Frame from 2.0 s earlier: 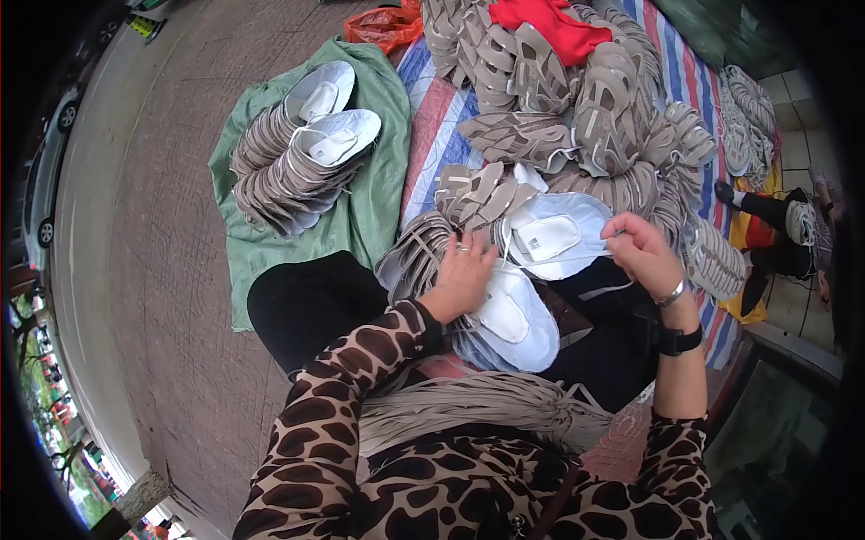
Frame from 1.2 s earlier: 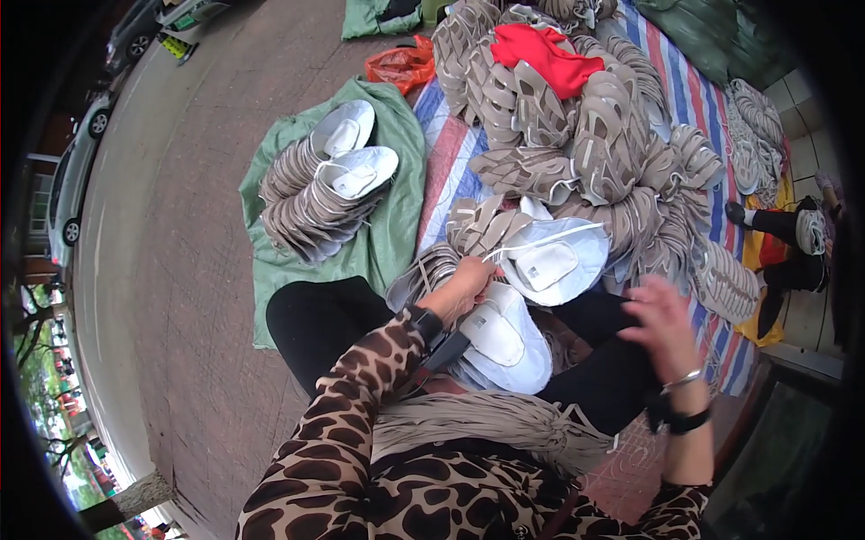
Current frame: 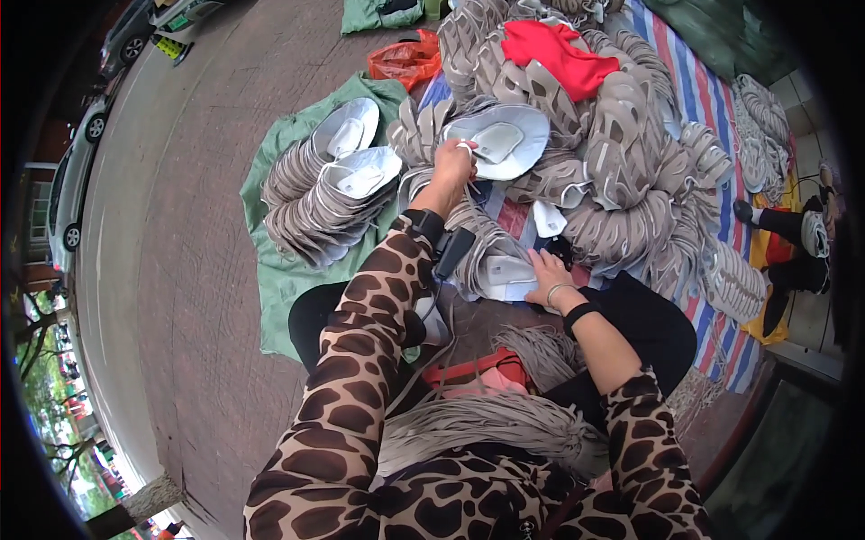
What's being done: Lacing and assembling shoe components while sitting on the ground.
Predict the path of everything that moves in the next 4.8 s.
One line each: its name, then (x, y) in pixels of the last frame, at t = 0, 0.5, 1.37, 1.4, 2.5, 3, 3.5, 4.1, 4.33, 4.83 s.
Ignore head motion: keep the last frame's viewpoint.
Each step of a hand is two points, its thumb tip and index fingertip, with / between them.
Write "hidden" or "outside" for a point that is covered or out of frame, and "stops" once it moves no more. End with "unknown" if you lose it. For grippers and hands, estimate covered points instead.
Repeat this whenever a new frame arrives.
curved stack of beige shoe uppers: (476, 246) (466, 240) (439, 217) stops
beige Reebok shoe upper: (511, 277) (516, 282) (574, 339) (573, 332) (540, 333) (544, 347) (554, 341) (557, 363) stops
flat beige shoelace: hidden hidden hidden hidden hidden hidden hidden (570, 432) (612, 478) (710, 488)
left hand: (468, 152)/(476, 146) (448, 249)/(432, 221) (540, 251)/(522, 203) (548, 235)/(527, 193) (513, 391)/(512, 376) (470, 308)/(469, 260) (581, 272)/(559, 221) (554, 445)/(568, 427) (585, 497)/(582, 491) outside
right hand: (528, 298)/(534, 250) (549, 265)/(547, 267) (566, 393)/(589, 358) (562, 398)/(582, 364) (558, 401)/(567, 400) (590, 244)/(579, 207) (595, 247)/(577, 218) (585, 429)/(591, 424) (626, 473)/(638, 478) unknown

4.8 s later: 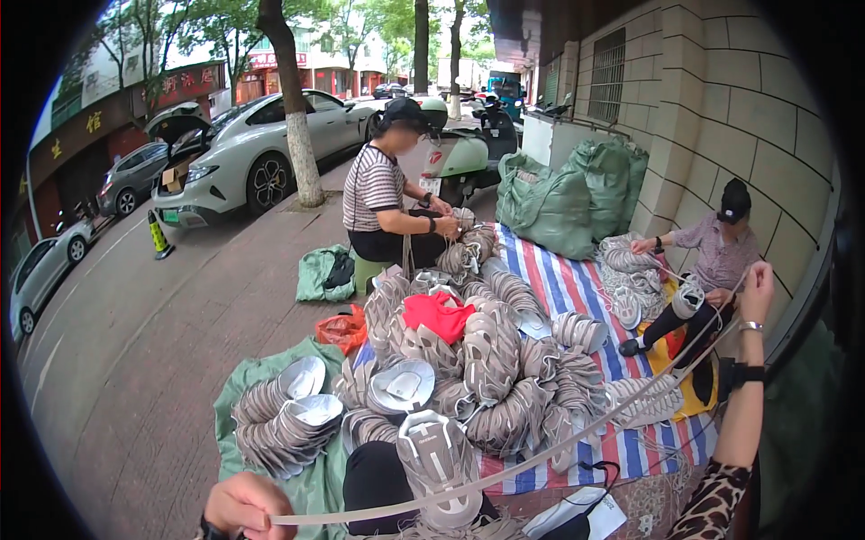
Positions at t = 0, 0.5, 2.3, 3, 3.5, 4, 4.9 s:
flat beige shoelace: (554, 450) (457, 474) (422, 468) (446, 484) (442, 486) (451, 483) (459, 489)
left hand: (241, 528)/outside (465, 493)/(443, 495) (208, 538)/(143, 463) (435, 495)/(431, 485) (431, 489)/(425, 484) (388, 486)/(389, 485) outside
right hand: (752, 270)/(751, 271) (470, 477)/(459, 472) (452, 481)/(455, 479) (456, 483)/(457, 480) (456, 481)/(457, 476) (557, 437)/(551, 435) (759, 411)/(757, 408)

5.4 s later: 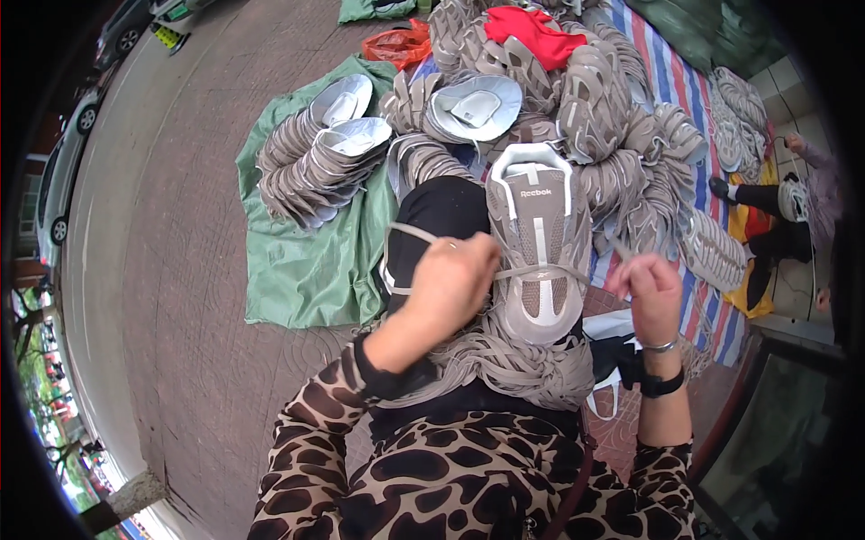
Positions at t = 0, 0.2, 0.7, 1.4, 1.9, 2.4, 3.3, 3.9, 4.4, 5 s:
flat beige shoelace: (541, 271) (541, 272) (546, 270) (542, 270) (536, 272) (532, 271) (536, 265) (522, 266) (526, 259) (524, 203)
left hand: (484, 260)/(484, 255) (505, 281)/(500, 276) (514, 277)/(506, 277) (506, 275)/(522, 242) (506, 277)/(499, 265) (511, 263)/(501, 264) (529, 251)/(534, 241) (502, 140)/(500, 137) (519, 85)/(539, 95) outside
right hand: (631, 266)/(622, 255) (601, 277)/(593, 267) (578, 269)/(584, 275) (572, 271)/(579, 274) (571, 270)/(567, 246) (566, 279)/(566, 261) (552, 252)/(557, 253) (507, 128)/(498, 144) outside/(506, 7) (505, 19)/(499, 41)

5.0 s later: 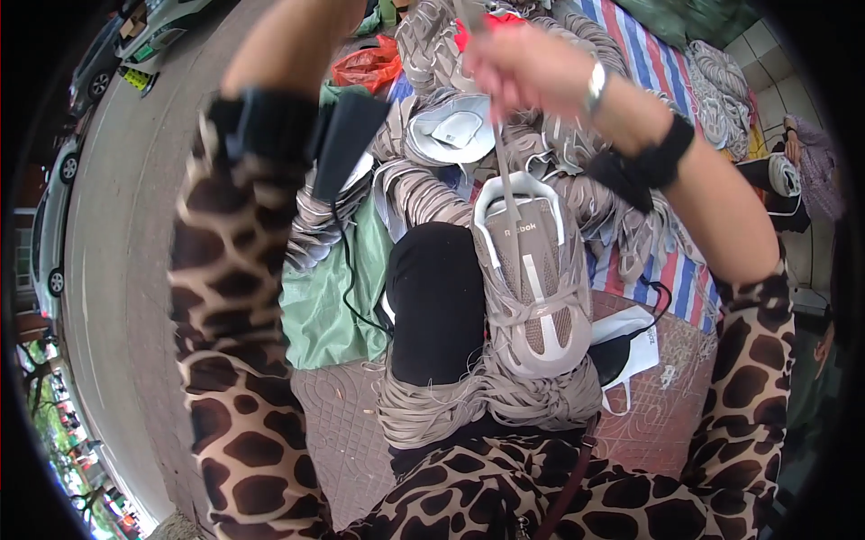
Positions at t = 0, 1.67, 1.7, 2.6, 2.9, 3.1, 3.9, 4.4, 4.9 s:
flat beige shoelace: (520, 250) (540, 235) (530, 232) (520, 233) (515, 268) (533, 265) (540, 297) (529, 292) (535, 292)
left hand: outside (547, 373)/(564, 349) (539, 378)/(559, 353) (512, 216)/(540, 261) (455, 192)/(512, 225) (368, 136)/(456, 157) (179, 393)/(184, 393) (381, 255)/(393, 251) (490, 303)/(475, 291)
right hand: (483, 47)/(479, 72) outside/(530, 21) outside/(513, 12) (380, 8)/(400, 34) (526, 280)/(524, 279) (567, 262)/(532, 205) (792, 320)/(793, 328) (678, 252)/(671, 232) (588, 300)/(586, 296)

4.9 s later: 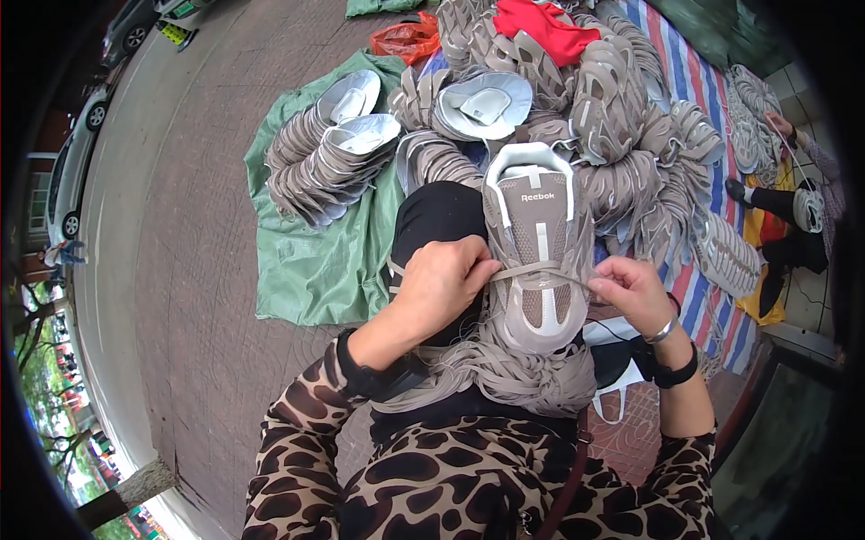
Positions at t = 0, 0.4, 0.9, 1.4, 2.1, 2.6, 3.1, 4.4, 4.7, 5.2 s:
flat beige shoelace: (541, 267) (540, 268) (542, 268) (542, 273) (541, 273) (525, 274) (539, 267) (551, 197) (518, 209) (541, 270)
left hand: (493, 270)/(479, 256) (489, 268)/(489, 258) (504, 276)/(504, 269) (500, 276)/(510, 255) (527, 245)/(519, 240) (519, 211)/(510, 211) (521, 189)/(515, 190) (541, 76)/(549, 65) (530, 382)/(563, 361) (519, 274)/(526, 259)
right hand: (595, 286)/(593, 281) (603, 273)/(591, 277) (587, 269)/(589, 273) (574, 263)/(580, 252) (572, 259)/(580, 260) (562, 239)/(566, 236) (575, 161)/(572, 162) (527, 13)/(523, 37) outside/(475, 17) (514, 136)/(514, 156)

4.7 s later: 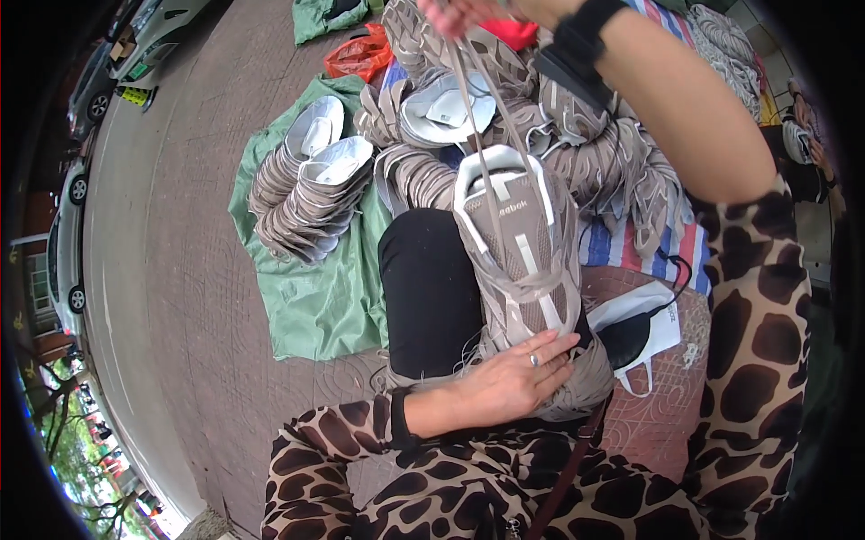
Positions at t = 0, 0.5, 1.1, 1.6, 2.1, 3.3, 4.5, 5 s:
flat beige shoelace: (507, 216) (537, 282) (540, 291) (533, 298) (526, 216) (520, 154) (527, 255) (526, 262)
left hand: (545, 391)/(575, 365) (516, 289)/(520, 274) (513, 297)/(516, 289) (494, 321)/(489, 310) (512, 292)/(508, 276) (567, 311)/(572, 282) (483, 67)/(541, 119) (502, 71)/(562, 125)
right hand: outside/(420, 24) (484, 148)/(490, 166) (496, 171)/(500, 183) (509, 150)/(500, 173) outside outside/(478, 7) (566, 280)/(569, 265) (554, 287)/(557, 278)

